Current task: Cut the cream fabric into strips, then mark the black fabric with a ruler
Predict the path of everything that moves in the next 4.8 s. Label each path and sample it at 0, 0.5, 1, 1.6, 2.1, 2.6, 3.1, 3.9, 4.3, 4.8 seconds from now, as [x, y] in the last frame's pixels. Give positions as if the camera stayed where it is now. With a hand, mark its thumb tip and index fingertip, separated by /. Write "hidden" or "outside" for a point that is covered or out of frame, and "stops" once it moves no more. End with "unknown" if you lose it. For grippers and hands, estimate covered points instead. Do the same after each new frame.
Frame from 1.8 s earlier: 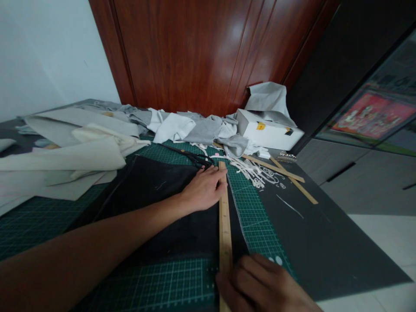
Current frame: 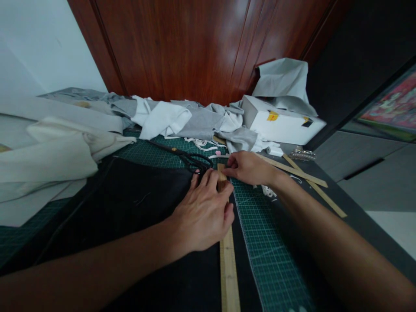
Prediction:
left hand: [230, 205]/[230, 193] [230, 204]/[228, 193] [233, 211]/[229, 200] [239, 219]/[233, 212] [238, 219]/[234, 213] [238, 220]/[233, 213] [238, 219]/[234, 213] [238, 220]/[235, 214] [237, 218]/[234, 212] [233, 212]/[232, 203]
right hand: [226, 172]/[228, 173] [222, 163]/[225, 173] [218, 172]/[221, 172] [216, 174]/[218, 175] [215, 172]/[213, 172] [211, 171]/[212, 171] [216, 172]/[221, 171] [216, 169]/[226, 168] [224, 169]/[223, 167] [227, 170]/[225, 164]

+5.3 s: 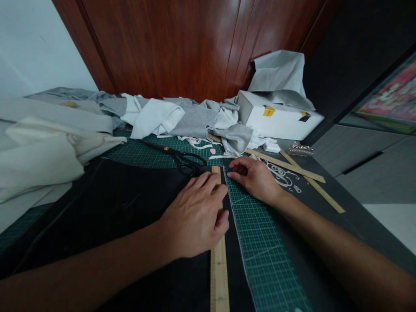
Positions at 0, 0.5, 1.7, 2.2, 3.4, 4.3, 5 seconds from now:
wide wooden ruler: [218, 241] [219, 241] [220, 245] [220, 245] [220, 241] [226, 241] [231, 242]
black fabric piece: [135, 227] [135, 227] [143, 232] [148, 234] [139, 230] [141, 231] [141, 233]
left hand: [225, 212]/[226, 202] [227, 210]/[226, 202] [229, 210]/[230, 200] [227, 209]/[228, 202] [230, 209]/[229, 200] [233, 209]/[233, 199] [236, 210]/[235, 196]
right hand: [230, 175]/[230, 171] [238, 195]/[232, 182] [231, 202]/[227, 189] [237, 214]/[236, 210] [226, 173]/[230, 180] stops

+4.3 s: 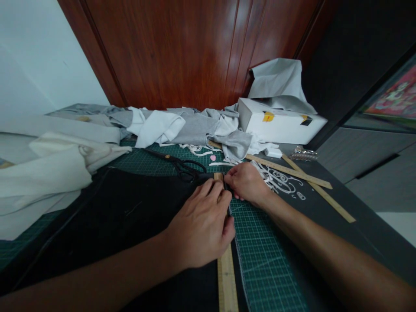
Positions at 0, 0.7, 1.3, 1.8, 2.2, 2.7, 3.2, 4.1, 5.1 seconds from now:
wide wooden ruler: [224, 250] [228, 251] [228, 248] [226, 245] [225, 244] [224, 244] [218, 238] [219, 238] [223, 239]
left hand: [231, 217]/[231, 206] [234, 217]/[233, 202] [231, 215]/[231, 198] [231, 209]/[232, 200] [228, 205]/[233, 194] [228, 208]/[226, 204] [225, 201]/[224, 197] [224, 198]/[221, 202] [224, 266]/[230, 190]

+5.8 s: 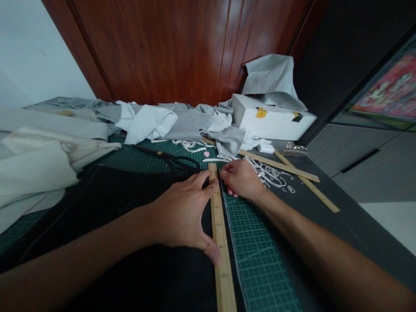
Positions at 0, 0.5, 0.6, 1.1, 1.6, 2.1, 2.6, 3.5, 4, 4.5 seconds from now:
wide wooden ruler: [220, 234] [220, 234] [221, 234] [223, 240] [224, 243] [224, 248] stops
black fabric piece: [129, 232] [129, 232] [130, 232] [128, 236] [132, 241] [137, 243] [137, 242] [137, 243] [138, 244] [139, 247]
left hand: [224, 261]/[222, 186] [225, 261]/[223, 185] [226, 264]/[224, 185] [224, 267]/[225, 187] [223, 269]/[226, 186] [220, 268]/[225, 186] stops
right hand: [221, 177]/[221, 181] [222, 178]/[221, 181] [222, 177]/[222, 181] [224, 175]/[222, 178] outside/[248, 310] outside outside/[255, 309] outside outside outside

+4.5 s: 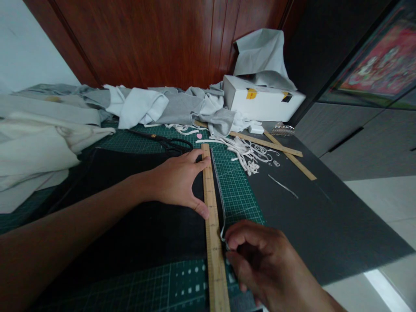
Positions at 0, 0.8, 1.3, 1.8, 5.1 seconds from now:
left hand: [208, 221]/[213, 161] [219, 210]/[212, 161] [213, 217]/[211, 162] [211, 219]/[211, 160] [210, 215]/[214, 158]
right hand: [230, 254]/[230, 261] [209, 285]/[221, 265] [214, 254]/[224, 266] [215, 280]/[222, 252] unknown

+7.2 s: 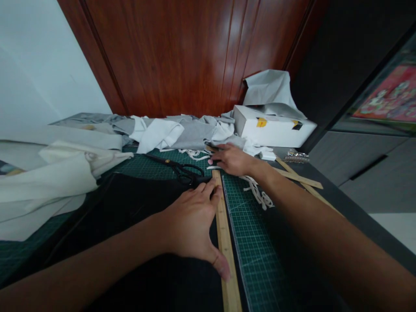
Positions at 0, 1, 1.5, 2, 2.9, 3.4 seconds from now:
wide wooden ruler: [224, 238] [223, 228] [229, 251] stops
long narrow wooden ruler: [283, 173] [277, 164] [273, 162] stops
left hand: [231, 275]/[225, 186] [226, 261]/[225, 187] [231, 269]/[229, 189] [234, 281]/[230, 190] stops
right hand: [221, 161]/[211, 162] [230, 147]/[220, 149] [262, 192]/[253, 190] [280, 305]/[259, 291] outside/[247, 298] outside

